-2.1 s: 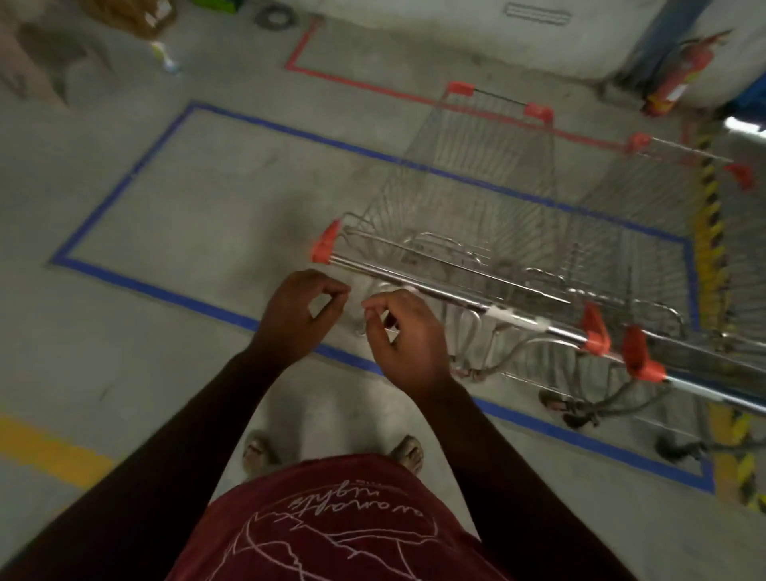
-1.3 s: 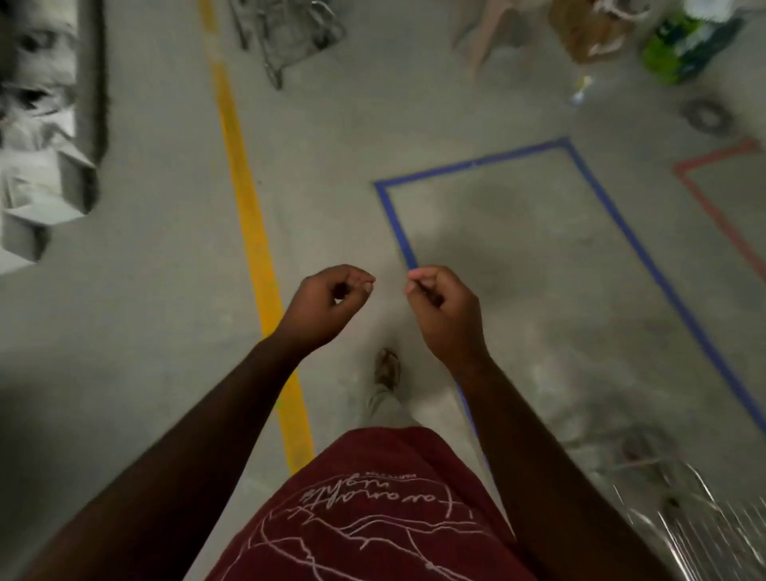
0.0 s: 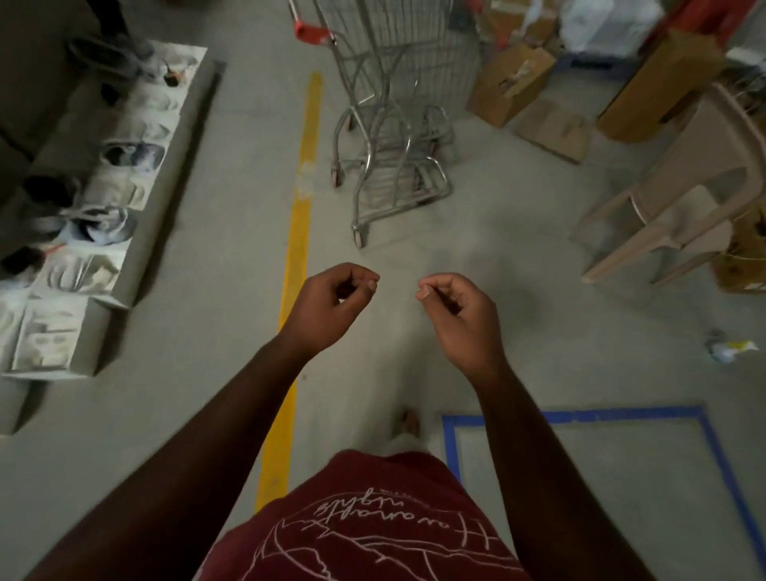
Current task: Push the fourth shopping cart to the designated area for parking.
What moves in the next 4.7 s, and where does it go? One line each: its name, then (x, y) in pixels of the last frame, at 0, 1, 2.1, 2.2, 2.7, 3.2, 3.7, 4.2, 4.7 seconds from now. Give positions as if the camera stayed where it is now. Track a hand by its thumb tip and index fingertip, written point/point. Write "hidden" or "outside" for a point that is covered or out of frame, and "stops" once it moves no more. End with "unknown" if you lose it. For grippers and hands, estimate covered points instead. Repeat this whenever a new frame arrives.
metal shopping cart with red corners and white handle label: (401, 102) (401, 102) (282, 9) (275, 18) (239, 36) (249, 98) (312, 241) (469, 408) outside
left hand: (369, 285)/(374, 284) (303, 1)/(308, 3) (225, 26)/(238, 31) (210, 36)/(222, 40) (173, 58)/(183, 57) (184, 100)/(203, 104) (235, 225)/(258, 225) (362, 362)/(382, 350) outside/(505, 573)
right hand: (425, 292)/(422, 287) (334, 30)/(331, 27) (265, 77)/(264, 106) (251, 98)/(248, 121) (172, 90)/(156, 108) (176, 159)/(152, 169) (230, 308)/(212, 325) (352, 455)/(323, 480) outside

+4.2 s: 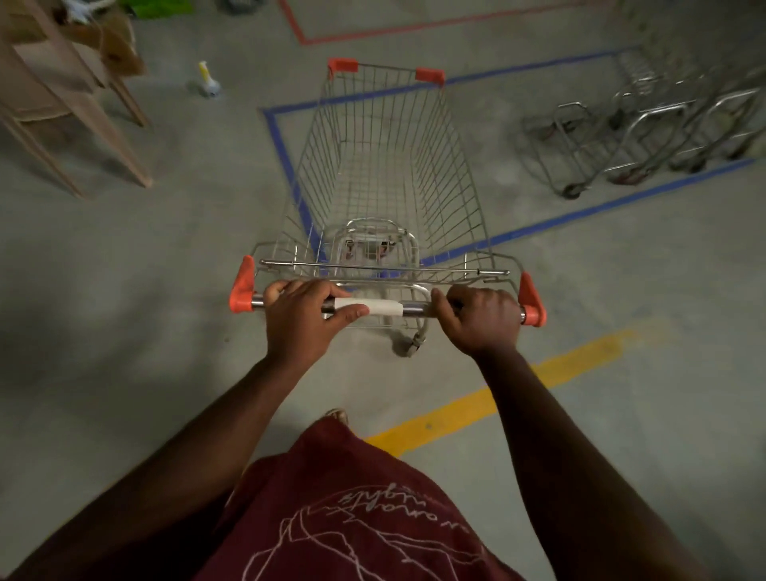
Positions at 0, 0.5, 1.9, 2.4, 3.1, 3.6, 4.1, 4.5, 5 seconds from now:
metal shopping cart with red corners and white handle label: (381, 201) (508, 100) outside outside outside outside outside outside outside
left hand: (364, 304)/(340, 298) (480, 187)/(456, 188) (641, 30)/(621, 35) (685, 25)/(669, 33) (706, 39)/(686, 50) (722, 34)/(694, 50) (708, 38)/(686, 50) (725, 26)/(688, 48) (735, 33)/(699, 45)
right hand: (439, 288)/(459, 309) (543, 170)/(554, 192) (680, 24)/(681, 37) (718, 30)/(714, 39) (742, 39)/(736, 42) (745, 45)/(734, 45) (746, 41)/(733, 43) (749, 37)/(732, 41) (753, 37)/(738, 37)

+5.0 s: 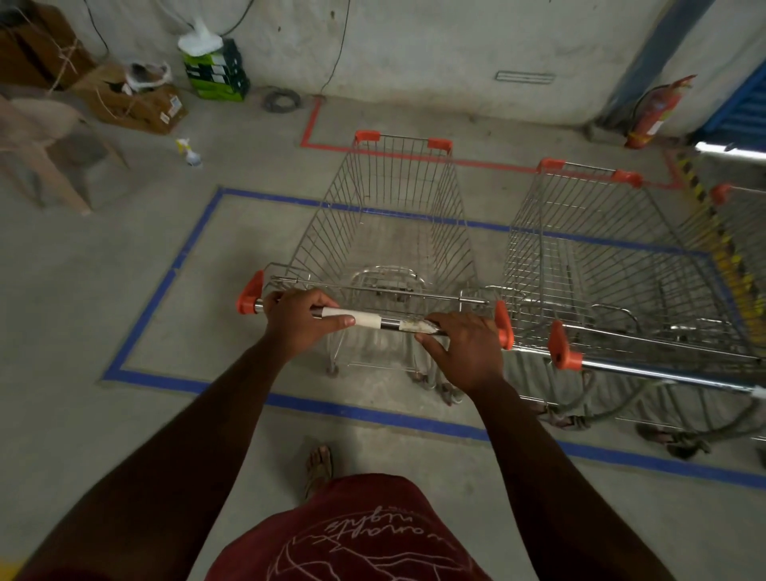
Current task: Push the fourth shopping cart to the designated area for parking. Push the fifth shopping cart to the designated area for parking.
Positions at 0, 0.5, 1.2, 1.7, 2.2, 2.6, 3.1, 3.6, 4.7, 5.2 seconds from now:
metal shopping cart with red corners and white handle label: (389, 246) (388, 246) (489, 305) stops
left hand: (352, 316)/(336, 307) (318, 316)/(315, 307) outside outside outside outside outside outside outside outside
right hand: (422, 332)/(431, 319) (410, 332)/(416, 311) outside outside outside outside outside outside outside outside

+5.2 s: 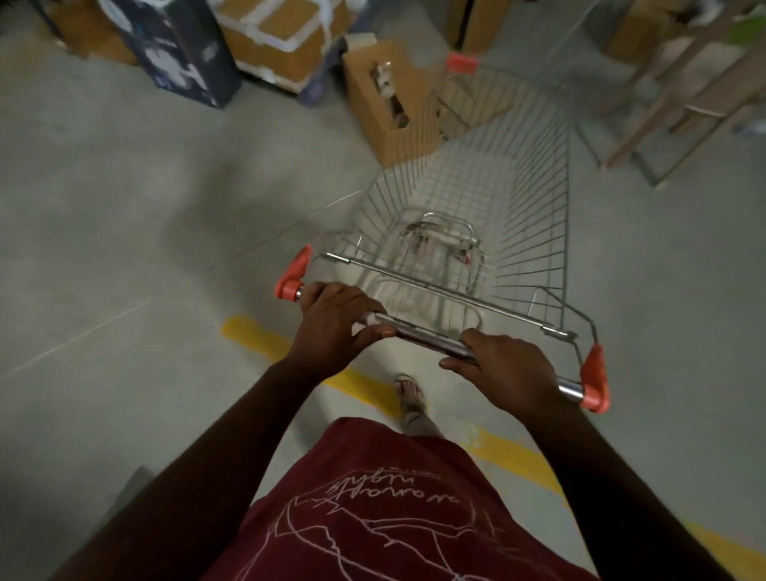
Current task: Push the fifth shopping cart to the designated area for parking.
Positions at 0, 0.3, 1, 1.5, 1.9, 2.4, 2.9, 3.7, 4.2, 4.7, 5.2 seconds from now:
metal shopping cart with one red front corner: (461, 216) (472, 286) outside outside outside outside outside outside outside outside outside
left hand: (392, 324)/(379, 313) (374, 376)/(366, 356) (573, 466)/(559, 438) outside outside outside outside outside outside outside outside
right hand: (441, 360)/(466, 351) (408, 432)/(444, 424) (600, 535)/(633, 567) outside outside outside outside outside outside outside outside

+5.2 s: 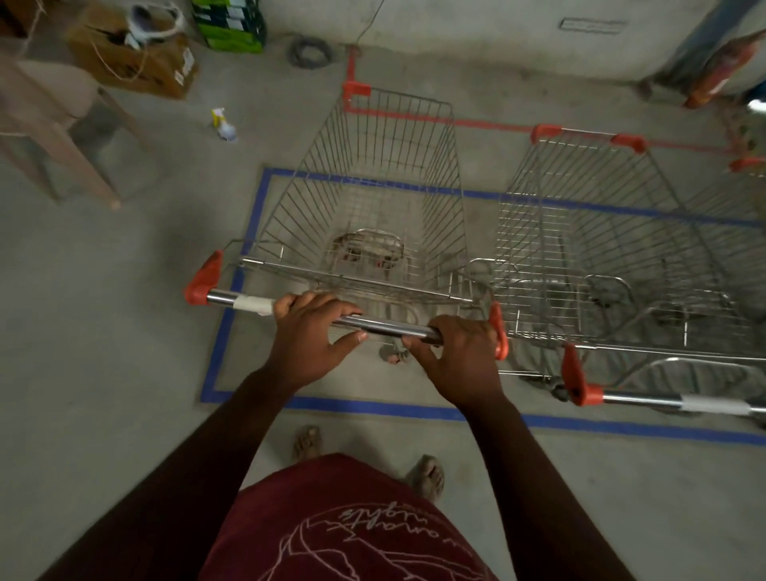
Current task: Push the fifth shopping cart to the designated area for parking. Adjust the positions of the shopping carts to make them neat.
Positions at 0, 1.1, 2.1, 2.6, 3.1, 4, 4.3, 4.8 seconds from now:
metal shopping cart with one red front corner: (377, 213) (397, 242) (392, 242) (393, 247) (393, 246) (400, 234) stops
left hand: (365, 333)/(356, 314) (436, 386)/(406, 369) (593, 404)/(565, 347) (594, 402)/(569, 378) (590, 403)/(570, 372) (614, 391)/(607, 359) (684, 391)/(690, 375) outside
right hand: (409, 336)/(433, 337) (474, 392)/(486, 377) (582, 404)/(585, 381) (583, 403)/(581, 379) (575, 402)/(577, 378) (678, 411)/(676, 376) (719, 404)/(717, 374) outside

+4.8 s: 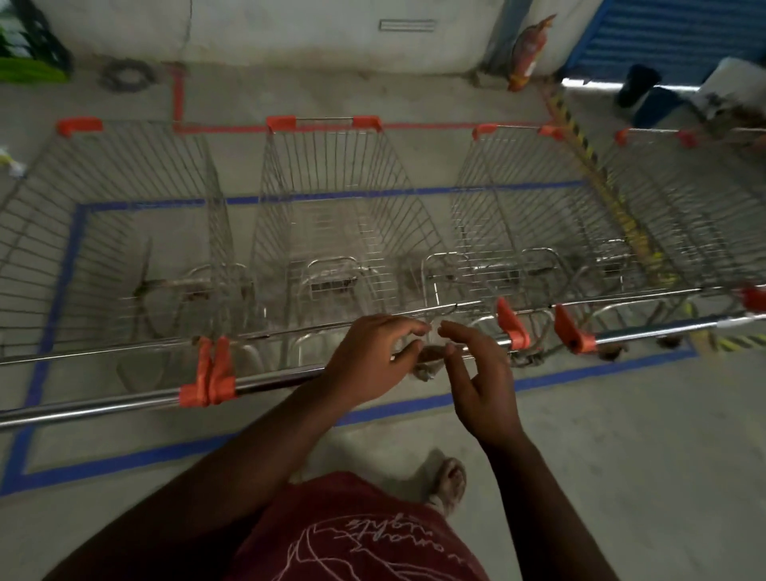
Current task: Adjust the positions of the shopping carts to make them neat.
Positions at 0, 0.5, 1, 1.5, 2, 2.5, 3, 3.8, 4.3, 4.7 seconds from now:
metal shopping cart with red corners: (545, 237) (545, 237) (526, 235) (506, 238) (496, 234) (491, 233) (491, 229) (486, 224) (493, 228) (490, 232)
metal shopping cart with red corners and white handle label: (335, 246) (335, 246) (348, 248) (350, 247) (354, 247) (351, 247) stops
left hand: (419, 340)/(426, 327) (531, 347)/(521, 321) (524, 345)/(512, 324) (530, 347)/(507, 323) (547, 351)/(510, 319) (542, 348)/(503, 322) (537, 346)/(499, 329) (520, 346)/(495, 328) (542, 341)/(503, 328) (539, 347)/(498, 323)
right hand: (451, 343)/(443, 326) (602, 353)/(599, 329) (567, 342)/(559, 333) (553, 361)/(525, 334) (544, 351)/(527, 332) (566, 338)/(547, 327) (561, 332)/(545, 320) (556, 326)/(539, 314) (555, 331)/(542, 320) (560, 337)/(545, 326)

